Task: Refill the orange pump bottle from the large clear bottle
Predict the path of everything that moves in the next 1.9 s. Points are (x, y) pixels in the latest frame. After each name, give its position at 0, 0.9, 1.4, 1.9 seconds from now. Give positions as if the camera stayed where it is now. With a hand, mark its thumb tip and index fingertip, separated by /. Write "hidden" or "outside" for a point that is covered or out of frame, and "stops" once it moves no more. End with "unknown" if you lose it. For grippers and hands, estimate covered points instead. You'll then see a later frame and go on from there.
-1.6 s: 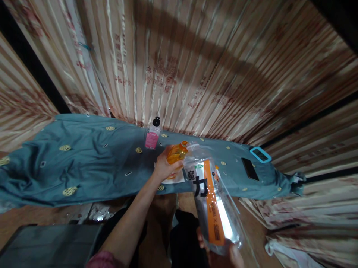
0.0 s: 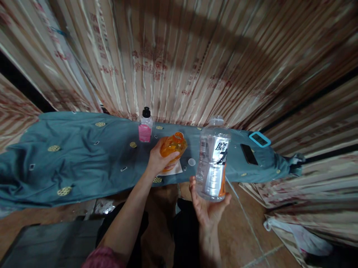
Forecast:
large clear labeled bottle: (213, 162) (213, 154) (208, 146) (192, 128)
right hand: (230, 193)/(202, 175) (220, 185)/(210, 163) (206, 165)/(200, 155) (187, 140)/(187, 140)

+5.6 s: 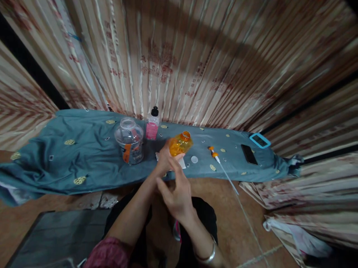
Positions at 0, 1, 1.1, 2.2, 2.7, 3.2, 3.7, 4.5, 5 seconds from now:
orange pump head with tube: (215, 155) (215, 155) (215, 155) (324, 189) (275, 118) (195, 120) (188, 131) stops
right hand: (159, 175)/(169, 155) (192, 158)/(196, 155) (198, 156)/(202, 153) (319, 189)/(317, 186) (273, 120)/(272, 120) (192, 126)/(199, 119) (184, 138)/(187, 131) (180, 137)/(185, 130) (185, 136)/(180, 132)

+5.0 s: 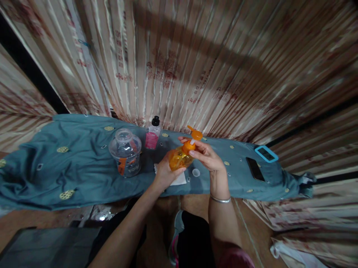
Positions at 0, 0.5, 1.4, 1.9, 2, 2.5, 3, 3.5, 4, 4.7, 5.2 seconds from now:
orange pump head with tube: (190, 144) (191, 145) (191, 145) (191, 145) (189, 145) (189, 145) (190, 145) (189, 145) (187, 144) (187, 142) (180, 136)
left hand: (184, 168)/(178, 152) (185, 168)/(177, 152) (185, 168)/(178, 152) (186, 168)/(178, 153) (186, 168)/(177, 153) (185, 168)/(176, 152) (185, 168)/(177, 153) (185, 167)/(176, 152) (184, 167)/(175, 151) (184, 170)/(176, 150) (180, 165)/(171, 149)
right hand: (188, 152)/(183, 146) (182, 150)/(185, 144) (185, 153)/(187, 146) (184, 152)/(186, 146) (182, 151)/(189, 146) (182, 150)/(190, 146) (181, 151)/(188, 146) (181, 150)/(188, 145) (181, 149)/(183, 143) (187, 167)/(189, 167) (183, 167)/(184, 168)

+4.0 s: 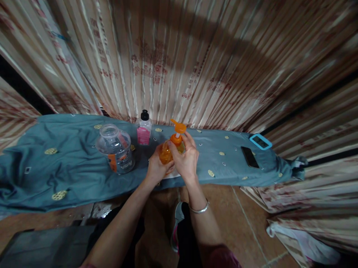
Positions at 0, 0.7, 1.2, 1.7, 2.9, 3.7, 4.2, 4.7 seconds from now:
orange pump head with tube: (177, 136) (179, 135) (171, 130) (178, 129) hidden (182, 133) (181, 137) (179, 139)
white paper tissue: (172, 173) (172, 173) (173, 170) (176, 146) (179, 135) (179, 149) (182, 153) (186, 146)
right hand: (171, 141)/(174, 136) (182, 160)/(184, 160) (177, 160)/(179, 161) (173, 149)/(178, 133) (178, 136)/(178, 128) (178, 147)/(187, 134) (188, 142)/(179, 137) (178, 129)/(173, 134)

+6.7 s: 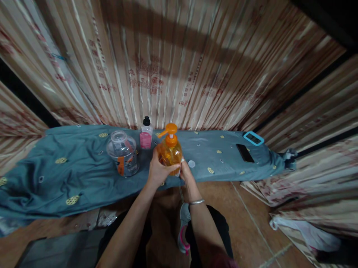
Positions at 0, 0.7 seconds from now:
orange translucent bottle: (169, 154) (163, 148)
orange pump head with tube: (171, 136) (163, 133)
white paper tissue: (180, 168) (176, 178)
left hand: (178, 164)/(163, 144) (172, 158)/(154, 141)
right hand: (178, 149)/(173, 150) (186, 164)/(176, 164)

